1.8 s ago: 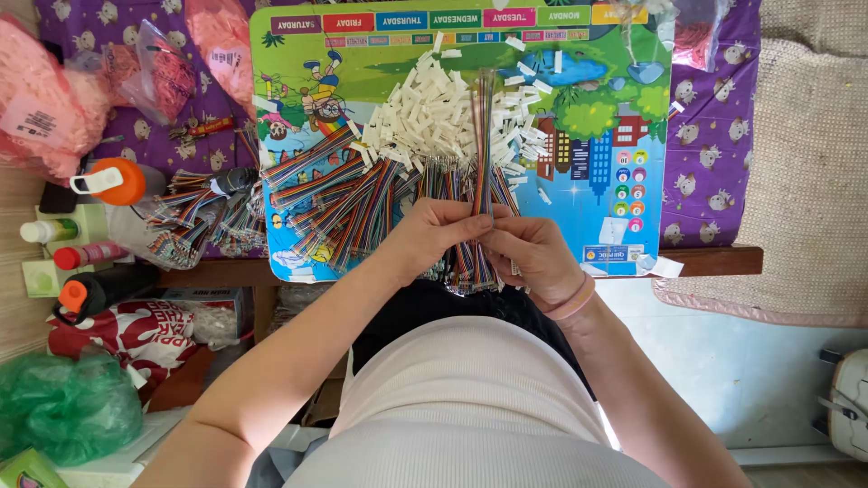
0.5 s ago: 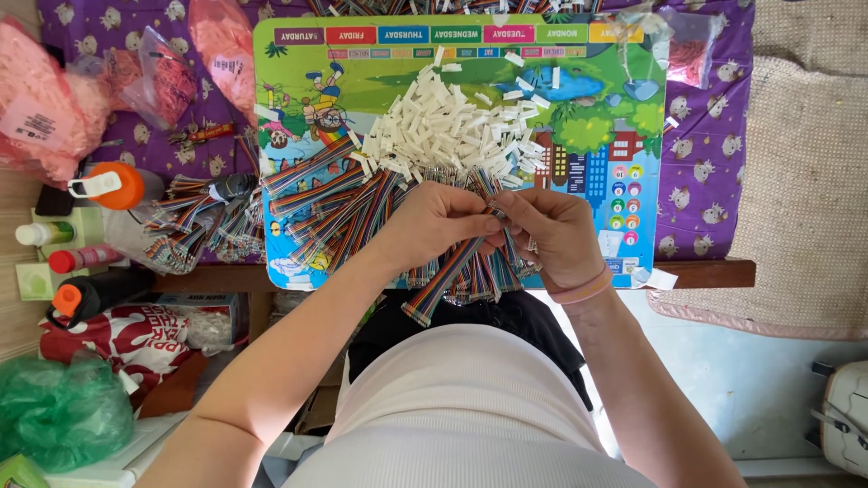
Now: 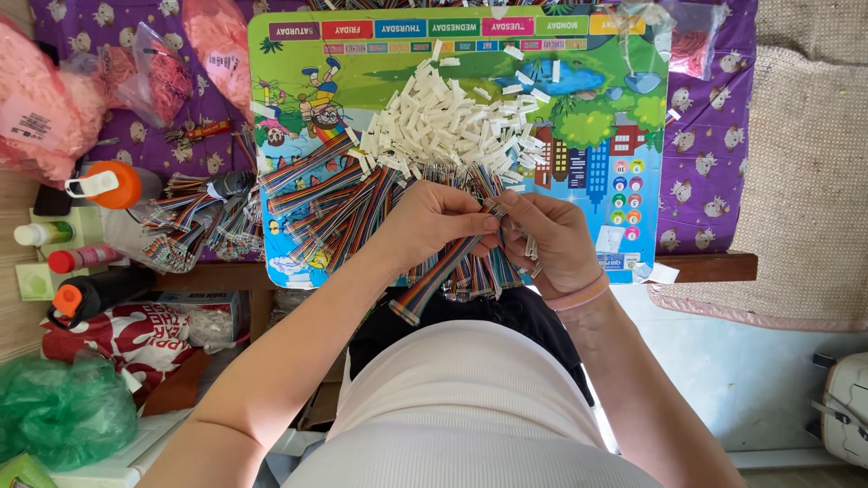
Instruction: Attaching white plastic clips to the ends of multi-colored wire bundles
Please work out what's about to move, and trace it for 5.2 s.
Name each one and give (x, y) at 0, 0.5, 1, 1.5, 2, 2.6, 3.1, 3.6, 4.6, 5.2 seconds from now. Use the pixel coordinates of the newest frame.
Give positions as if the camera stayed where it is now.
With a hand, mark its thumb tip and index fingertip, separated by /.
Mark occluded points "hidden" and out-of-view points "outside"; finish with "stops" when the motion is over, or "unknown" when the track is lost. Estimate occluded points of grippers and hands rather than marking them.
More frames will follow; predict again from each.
multi-colored ribbon wire bundle: (445, 264) (437, 270) (439, 261) (442, 275) (442, 274) (433, 267) (432, 269) (416, 256) (408, 258) (410, 265)
handful of white plastic clips: (532, 251) (526, 258) (528, 245) (521, 245) (520, 247) (524, 259) (524, 271) (535, 269) (534, 272) (526, 251)
left hand: (497, 224)/(493, 229) (492, 229)/(489, 236) (479, 221)/(488, 228) (496, 251)/(501, 255) (496, 251)/(501, 255) (485, 245)/(490, 252) (496, 266)/(493, 273) (477, 257)/(474, 261) (469, 258)/(474, 262) (468, 256)/(476, 273)
right hand: (505, 193)/(496, 215) (503, 205)/(493, 221) (525, 223)/(497, 185) (515, 218)/(500, 204) (507, 222)/(493, 206) (498, 240)/(488, 218) (495, 238)/(480, 230) (499, 245)/(486, 235) (492, 249)/(487, 242) (487, 249)/(487, 240)

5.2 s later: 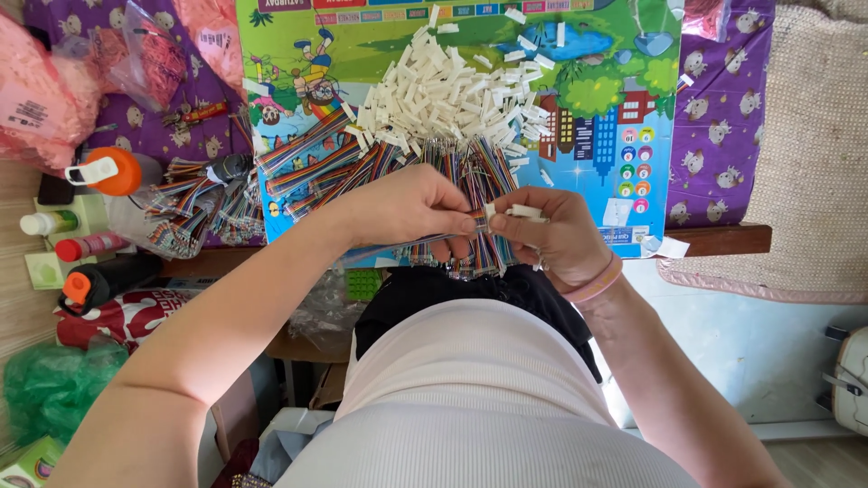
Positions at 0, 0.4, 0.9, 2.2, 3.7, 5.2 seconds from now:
multi-colored ribbon wire bundle: (410, 241) (461, 209) (459, 206) hidden hidden hidden
multi-colored ribbon wire bundle: hidden hidden hidden (467, 193) (516, 143) (466, 187)
handful of white plastic clips: (530, 224) (518, 220) (512, 220) (521, 254) (544, 259) (522, 249)
white plastic clip: (490, 214) (486, 209) (479, 204) (377, 165) stops
left hand: (469, 229)/(478, 247) (472, 218)/(472, 238) (471, 213)/(460, 234) (467, 169)/(459, 191) (485, 167)/(493, 171) (462, 106)/(475, 109)
right hand: (489, 223)/(490, 214) (483, 215)/(485, 210) (479, 211)/(477, 207) (489, 225)/(479, 231) (518, 215)/(480, 215) (490, 253)/(490, 259)

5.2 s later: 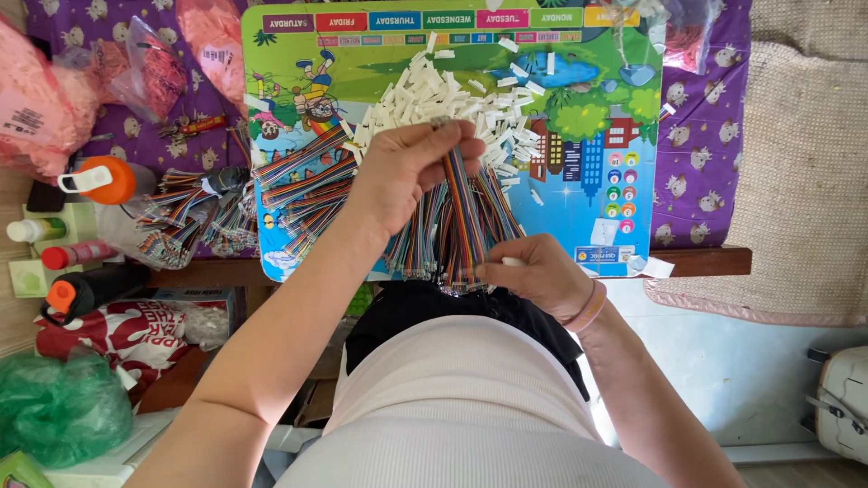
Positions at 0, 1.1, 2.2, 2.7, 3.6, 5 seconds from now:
multi-colored ribbon wire bundle: (460, 203) (459, 260) (435, 247) (433, 262) (414, 251) (406, 247)
handful of white plastic clips: (513, 264) (534, 249) (532, 257) (529, 268) (544, 268) (536, 257)
left hand: (457, 128)/(470, 130) (502, 223)/(506, 224) (483, 220)/(496, 226) (490, 248)/(498, 255) (480, 247)/(479, 252) (472, 253)/(471, 258)
right hand: (481, 268)/(482, 274) (509, 193)/(507, 211) (505, 223)/(491, 217) (502, 223)/(487, 214) (508, 243)/(494, 229) (496, 250)/(491, 235)

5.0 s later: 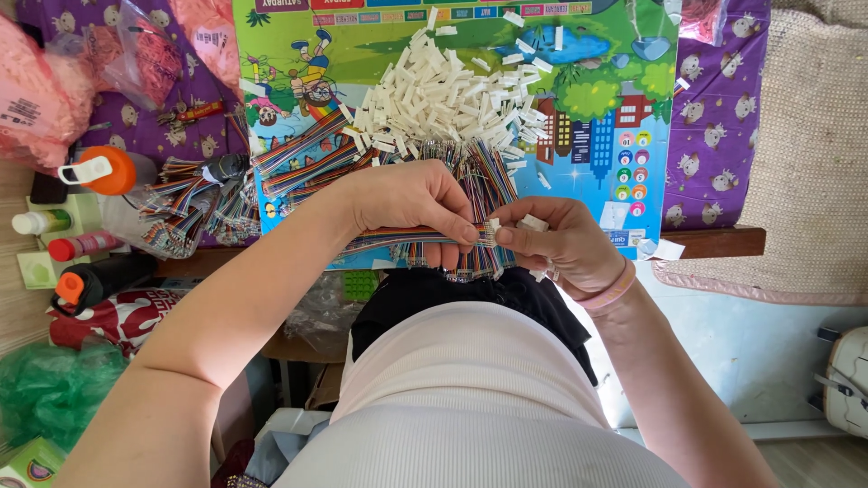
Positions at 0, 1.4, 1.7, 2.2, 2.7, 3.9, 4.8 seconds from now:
multi-colored ribbon wire bundle: (407, 239) (412, 240) (417, 248) (426, 244) (467, 207) hidden hidden
multi-colored ribbon wire bundle: hidden hidden hidden hidden hidden (463, 172) (482, 183)
handful of white plastic clips: (541, 247) (546, 251) (533, 232) (525, 228) (526, 232) hidden (546, 272)
white plastic clip: (494, 229) (498, 223) (495, 217) (487, 225) (491, 205) hidden hidden
left hand: (474, 245)/(474, 249) (478, 236)/(482, 245) (478, 229)/(485, 243) (472, 233)/(481, 252) (471, 210)/(464, 227) (454, 191)/(445, 208) (501, 196)/(527, 205)
right hand: (500, 239)/(494, 224) (501, 232)/(497, 223) (494, 226)/(497, 218) (487, 234)/(489, 225) (489, 214)/(491, 211) (462, 241)/(456, 245) (519, 237)/(505, 249)

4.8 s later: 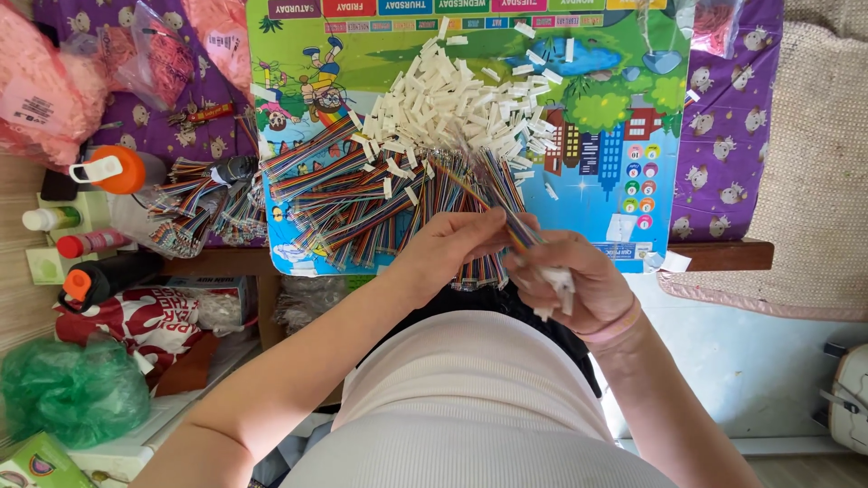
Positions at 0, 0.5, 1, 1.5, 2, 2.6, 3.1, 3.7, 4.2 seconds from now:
multi-colored ribbon wire bundle: (494, 197) (506, 172) (492, 167) (561, 179) (502, 163) (493, 181) (496, 200) (483, 261) (485, 262)
handful of white plastic clips: (556, 287) (546, 278) (538, 283) (591, 299) (547, 286) (548, 287) (549, 300) (549, 244) (553, 254)
left hand: (513, 211)/(538, 219) (525, 235)/(538, 217) (514, 222)/(530, 231) (452, 145)/(489, 160) (528, 223)/(537, 217) (491, 131)/(503, 133) (478, 113)/(491, 117) (531, 225)/(534, 234) (533, 234)/(527, 238)
right hand: (530, 252)/(515, 264) (518, 239)/(511, 254) (503, 247)/(505, 266) (574, 261)/(561, 279) (517, 245)/(515, 260) (512, 255)/(523, 282) (506, 270)/(525, 303) (530, 190)/(524, 201) (529, 194)/(526, 208)

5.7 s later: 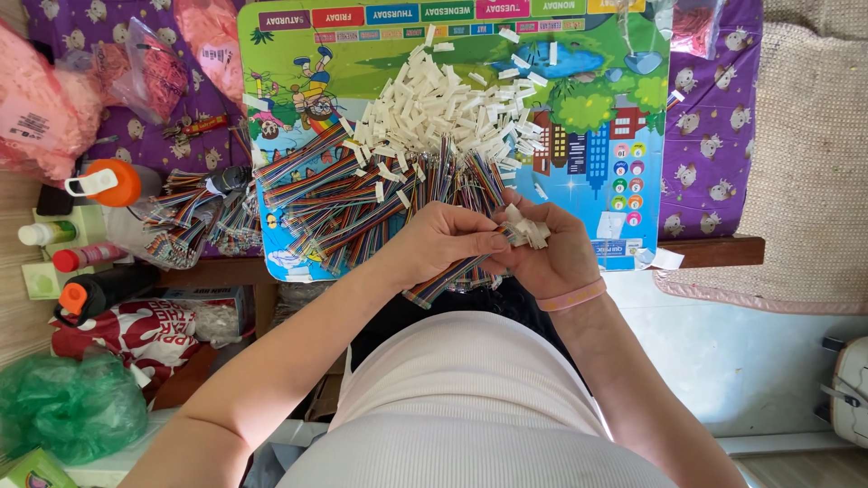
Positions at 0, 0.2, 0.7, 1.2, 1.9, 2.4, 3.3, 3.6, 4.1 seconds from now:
multi-colored ribbon wire bundle: (457, 268) (442, 266) (435, 260) (432, 258) (417, 257) (416, 255) (412, 255) (410, 255) (418, 261)
handful of white plastic clips: (525, 230) (522, 239) (520, 249) (513, 266) (536, 267) (538, 270) (538, 264) (537, 257) (534, 252)
left hand: (505, 241)/(509, 247) (495, 242)/(499, 248) (488, 235)/(492, 242) (491, 242)/(495, 249) (482, 261)/(481, 267) (482, 261)/(479, 270) (477, 262)/(478, 269) (476, 257)/(480, 261) (480, 247)/(485, 259)
right hand: (519, 214)/(498, 191) (511, 217)/(497, 194) (505, 224)/(491, 205) (491, 241)/(484, 233) (507, 250)/(498, 238) (507, 255)/(496, 241) (501, 255)/(493, 244) (498, 251)/(492, 240) (494, 245)/(494, 237)

